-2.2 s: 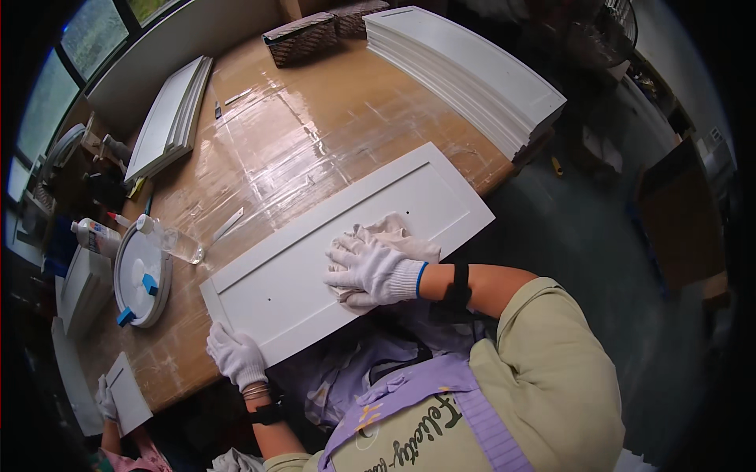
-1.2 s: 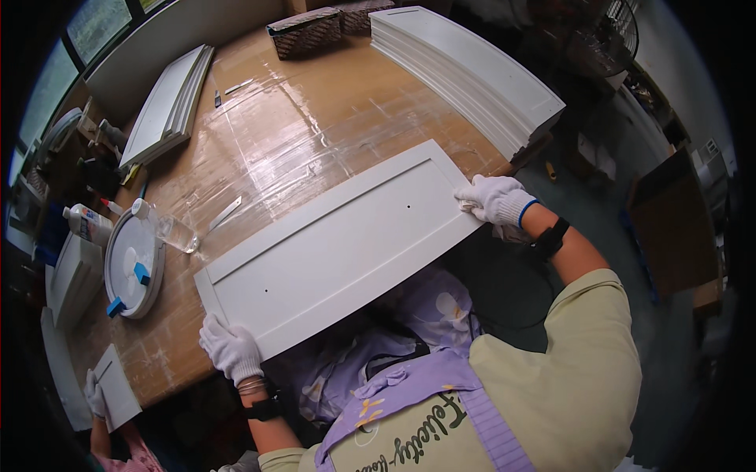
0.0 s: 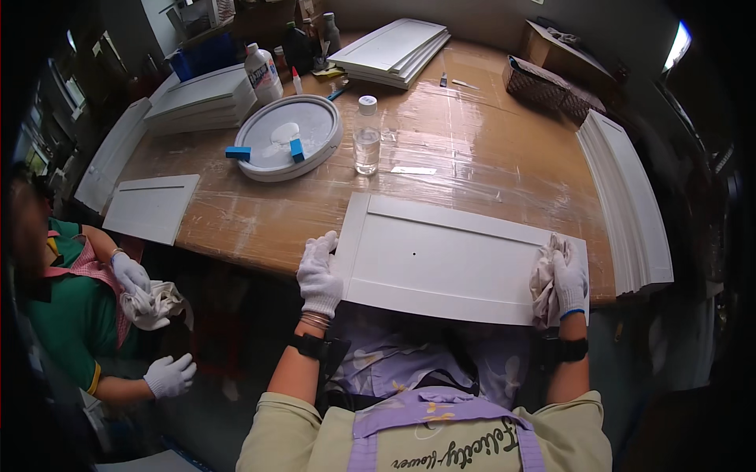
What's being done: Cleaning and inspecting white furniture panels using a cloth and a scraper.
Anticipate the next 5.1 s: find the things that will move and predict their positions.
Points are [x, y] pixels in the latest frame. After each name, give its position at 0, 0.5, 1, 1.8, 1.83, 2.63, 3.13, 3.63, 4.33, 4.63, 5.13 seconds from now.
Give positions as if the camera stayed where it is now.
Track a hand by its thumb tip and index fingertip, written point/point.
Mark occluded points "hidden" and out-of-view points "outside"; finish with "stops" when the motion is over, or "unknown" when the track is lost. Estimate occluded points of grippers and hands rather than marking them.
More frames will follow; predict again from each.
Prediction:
white furniture panel: [465, 261] [466, 262] [457, 260] [446, 248] [445, 247] [440, 257] [461, 276] [467, 292] stops
off-white cleaning cloth: [545, 281] [391, 250] [412, 253] [369, 216] [358, 216] [514, 354] [525, 359] stops
left hand: [334, 255]/[334, 238] [330, 256]/[331, 236] [323, 260]/[321, 237] [328, 259]/[329, 238] [327, 259]/[328, 239] [330, 290]/[316, 275] [339, 314]/[339, 300] [362, 332]/[364, 330] [362, 332]/[366, 329] stops
right hand: [552, 254]/[563, 242] [348, 250]/[334, 225] [370, 255]/[361, 228] [368, 214]/[369, 184] [361, 219]/[358, 191] [511, 341]/[493, 338] [529, 333]/[519, 335] [535, 331]/[520, 339] [535, 330]/[518, 339] [534, 332]/[520, 340] [543, 321]/[526, 336]

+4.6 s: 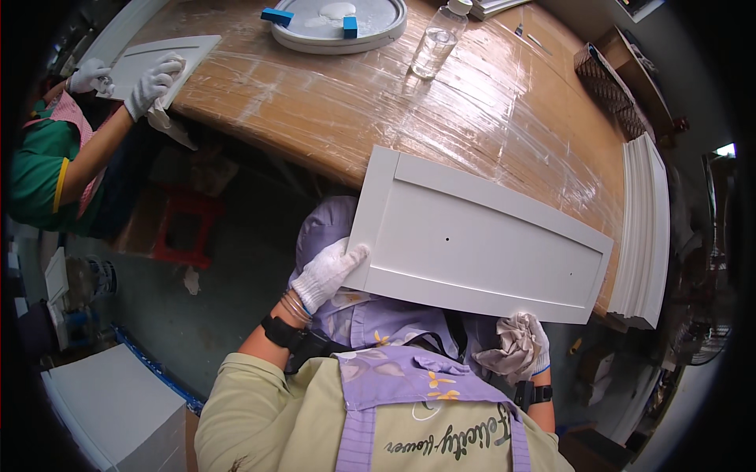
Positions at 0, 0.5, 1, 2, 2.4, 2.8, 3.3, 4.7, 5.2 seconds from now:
white furniture panel: [490, 247] [491, 242] [412, 189] [309, 180] [312, 182] [315, 179] [313, 182] [315, 182] [307, 178]
off-white cleaning cloth: [510, 348] [513, 343] [480, 302] [421, 286] stops
left hand: [365, 248]/[368, 249] [368, 245]/[374, 246] [228, 232]/[245, 211] [159, 232]/[179, 220] [164, 232]/[182, 219] unknown
right hand: [532, 314]/[516, 316] [543, 307]/[522, 315] [512, 255]/[487, 274] [433, 228]/[413, 251] [430, 229]/[413, 254] [423, 235]/[421, 259] [430, 230]/[423, 258] [426, 243]/[410, 247] [433, 233]/[419, 244]

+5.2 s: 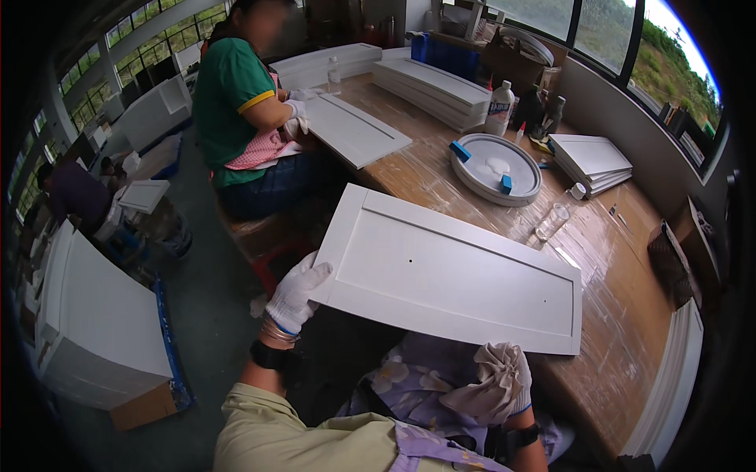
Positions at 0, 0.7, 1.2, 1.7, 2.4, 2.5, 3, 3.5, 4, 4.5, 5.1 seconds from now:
white furniture panel: [458, 275] [502, 266] [502, 266] [493, 270] [518, 317] [527, 328] [569, 361] [561, 365] [571, 361] [566, 350] [566, 350]
off-white cleaning cloth: [489, 382] [504, 387] [501, 386] [500, 388] [502, 415] [509, 424] [533, 442] [522, 446] [568, 465] [627, 356] [627, 356]
left hand: [323, 262]/[338, 252] [339, 319]/[340, 264] [339, 319]/[336, 259] [332, 323]/[333, 263] [361, 302]/[370, 265] [387, 306]/[397, 276] [486, 320]/[495, 311] [465, 316]/[476, 321] [486, 325]/[494, 333] [492, 329]/[496, 341] [494, 338]/[497, 350]
right hand: [512, 349]/[501, 352] [521, 364]/[510, 365] [528, 358]/[520, 363] [523, 365]/[507, 362] [542, 389]/[526, 394] [545, 400]/[533, 407] [575, 422]/[567, 434] [561, 423]/[556, 434] [607, 426]/[597, 421] [589, 297]/[594, 285] [567, 264]/[567, 261]

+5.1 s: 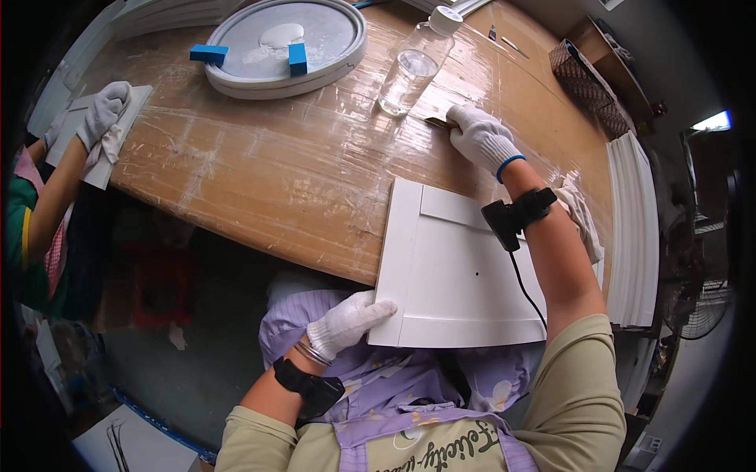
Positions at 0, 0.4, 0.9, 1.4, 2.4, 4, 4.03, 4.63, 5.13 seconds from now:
white furniture panel: [502, 274] [485, 280] [484, 275] [490, 268] [501, 272] [503, 266] stops
flat metal scraper blade: [439, 123] [399, 183] [397, 202] [400, 201] [419, 240] [430, 229] [431, 229] [421, 240] [422, 236]
left hand: [392, 304]/[405, 301] [391, 305]/[406, 302] [391, 308]/[406, 306] [396, 327]/[408, 308] [393, 353]/[403, 327] [397, 342]/[408, 325] stops
right hand: [456, 132]/[453, 126] [430, 205]/[410, 183] [431, 213]/[405, 185] [428, 240]/[405, 209] [448, 266]/[423, 239] [452, 257]/[434, 229] [453, 256]/[436, 227] [451, 263]/[430, 235] [453, 256]/[432, 232]

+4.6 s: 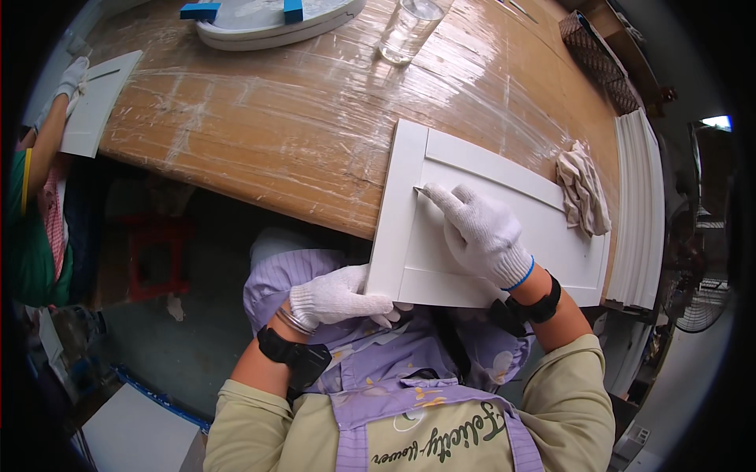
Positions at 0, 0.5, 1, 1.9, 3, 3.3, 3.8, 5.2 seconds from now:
white furniture panel: [513, 225] [512, 222] [510, 228] [494, 234] [488, 240] [498, 233] [501, 224] [536, 260]
off-white cleaning cloth: [582, 190] [582, 190] [582, 190] [582, 190] [582, 190] [582, 190] [582, 190] [585, 300]
flat metal scraper blade: [422, 191] [422, 187] [395, 215] [372, 255] [447, 252] [449, 252] [450, 260] hidden
left hand: [393, 305]/[407, 285] [394, 303]/[407, 285] [396, 301]/[406, 283] [394, 282]/[404, 273] [364, 258]/[367, 265] [320, 264]/[323, 253] [315, 274]/[317, 265] [332, 248]/[336, 242]
right hand: [454, 219]/[431, 187] [457, 211]/[434, 183] [438, 222]/[414, 195] [417, 280]/[384, 250] [468, 270]/[456, 241] [472, 271]/[461, 242] [470, 278]/[458, 249] [623, 293]/[618, 277]

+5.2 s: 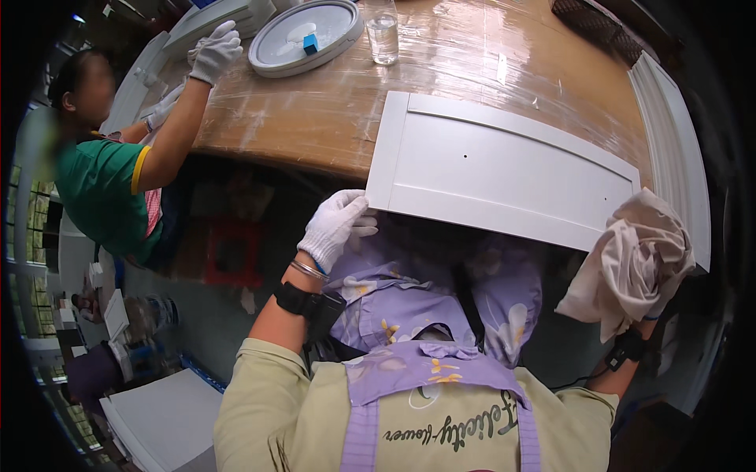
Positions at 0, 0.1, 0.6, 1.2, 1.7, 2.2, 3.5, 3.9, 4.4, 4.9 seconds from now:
white furniture panel: [506, 169] [516, 170] [533, 186] [542, 226] outside outside outside outside stops
off-white cleaning cloth: [628, 262] [622, 321] [555, 321] [549, 315] [568, 200] [560, 206] [559, 211] [556, 209] [655, 178] [647, 189]
left hand: [360, 194]/[368, 196] [362, 190]/[370, 192] [346, 171]/[361, 177] [368, 232]/[392, 220] [282, 57]/[330, 24] outside outside [539, 37]/[505, 11] [401, 103]/[379, 80] [427, 140]/[428, 118]
right hand: [671, 251]/[664, 235] [661, 291]/[654, 272] [584, 284]/[570, 281] [594, 274]/[583, 256] [616, 165]/[589, 151] [594, 189]/[581, 178] [590, 205]/[575, 198] [588, 192]/[573, 185] [694, 170]/[693, 165] [618, 223]/[628, 209]

